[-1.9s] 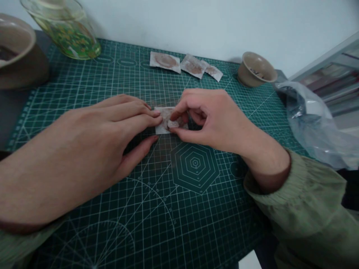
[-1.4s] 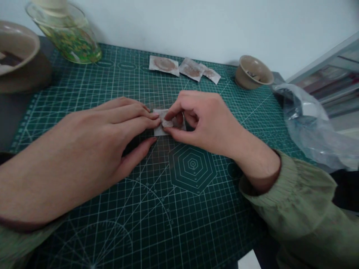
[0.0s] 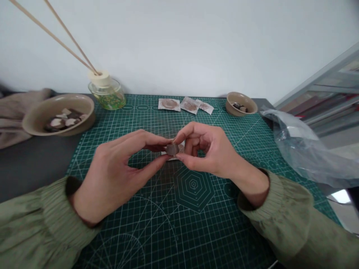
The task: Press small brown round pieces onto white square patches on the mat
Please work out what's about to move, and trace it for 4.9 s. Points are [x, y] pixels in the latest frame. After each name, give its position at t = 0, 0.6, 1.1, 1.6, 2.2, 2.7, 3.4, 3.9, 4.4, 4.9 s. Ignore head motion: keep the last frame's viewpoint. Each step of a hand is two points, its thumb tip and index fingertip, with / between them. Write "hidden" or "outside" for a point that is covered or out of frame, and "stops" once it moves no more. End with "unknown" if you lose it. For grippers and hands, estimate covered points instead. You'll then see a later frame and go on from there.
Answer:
small brown round piece: [172, 149] [171, 150] [171, 152] [171, 152] [171, 151] [181, 143] [176, 148] [179, 150] [172, 151] [173, 146]
right hand: [170, 172]/[174, 147] [171, 173]/[175, 145] [171, 172]/[174, 146] [171, 169]/[175, 148] [172, 169]/[174, 147] [176, 153]/[177, 143] [172, 155]/[178, 150] stops

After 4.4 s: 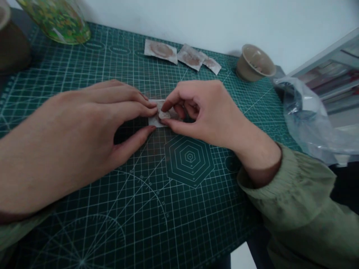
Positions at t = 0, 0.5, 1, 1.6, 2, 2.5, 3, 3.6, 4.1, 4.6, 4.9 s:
small brown round piece: [164, 115] [166, 109] [184, 81] [176, 83] [175, 85] [175, 85] [182, 78] [173, 110] [173, 111] [178, 113] [177, 108]
left hand: [154, 129]/[159, 113] [155, 128]/[160, 117] [177, 107]/[179, 80] [167, 91]/[175, 75] [165, 88]/[173, 71] [167, 93]/[172, 78] [161, 105]/[167, 75] [153, 125]/[162, 112] [155, 126]/[157, 109] [155, 125]/[158, 112] [157, 119]/[158, 109]
right hand: [163, 117]/[169, 114] [162, 119]/[171, 115] [167, 113]/[182, 83] [165, 119]/[180, 73] [169, 123]/[181, 75] [168, 119]/[178, 77] [172, 100]/[181, 74] [172, 117]/[171, 113] [168, 116]/[171, 111] stops

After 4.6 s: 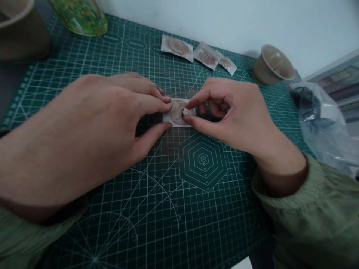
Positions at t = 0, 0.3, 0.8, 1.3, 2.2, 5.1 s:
small brown round piece: [189, 112] [188, 107] [189, 111] [184, 115] [218, 59] [179, 110]
white brown-stained sandpaper patch: [179, 113] [179, 113] [179, 113] [179, 113] [172, 58] [169, 108]
left hand: [167, 123]/[168, 110] [170, 118]/[169, 107] [172, 119]/[169, 110] [166, 120]/[170, 111] [170, 44]/[164, 44] unknown
right hand: [178, 115]/[180, 112] [177, 113]/[181, 109] [178, 115]/[179, 111] [177, 117]/[178, 113] [208, 62]/[210, 66] [171, 113]/[174, 110]

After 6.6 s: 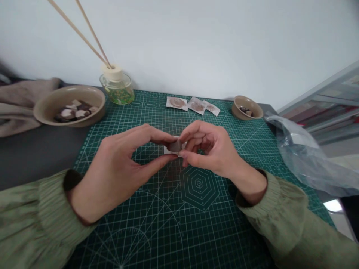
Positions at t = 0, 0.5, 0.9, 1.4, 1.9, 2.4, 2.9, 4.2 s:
left hand: [173, 151]/[174, 144] [170, 148]/[173, 146] [172, 148]/[176, 146] [170, 148]/[174, 147] [172, 150]/[173, 148] [171, 150]/[171, 141] [167, 157]/[172, 143] [169, 155]/[169, 144]
right hand: [173, 172]/[180, 144] [174, 168]/[178, 143] [175, 171]/[178, 144] [172, 168]/[178, 146] [175, 169]/[180, 145] [174, 160]/[177, 142] [175, 152]/[174, 146] [174, 149]/[178, 145]

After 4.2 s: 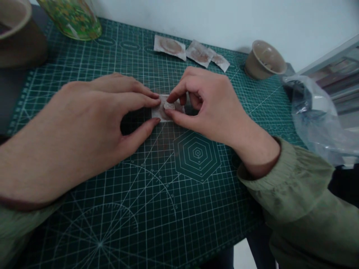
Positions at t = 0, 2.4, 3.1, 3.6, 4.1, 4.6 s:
small brown round piece: [169, 106] [164, 108] [171, 79] [174, 75] [173, 74] [181, 81]
left hand: [155, 118]/[157, 106] [155, 118]/[154, 106] [167, 85]/[170, 71] [167, 83]/[173, 71] [168, 84]/[176, 70] [158, 101]/[167, 86]
right hand: [164, 113]/[169, 108] [162, 113]/[166, 108] [164, 118]/[177, 71] [168, 117]/[181, 67] [166, 112]/[178, 71] [172, 102]/[178, 82]

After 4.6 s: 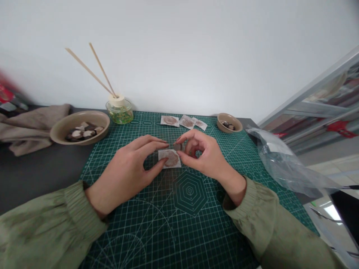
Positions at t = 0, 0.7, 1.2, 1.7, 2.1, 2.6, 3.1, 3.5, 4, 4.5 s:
small brown round piece: [177, 146] [172, 156] [173, 158] [168, 160] [174, 159] [171, 161] [167, 157] [172, 160] [165, 160] [174, 154]
right hand: [172, 157]/[175, 146] [169, 158]/[170, 155] [171, 162]/[171, 160] stops

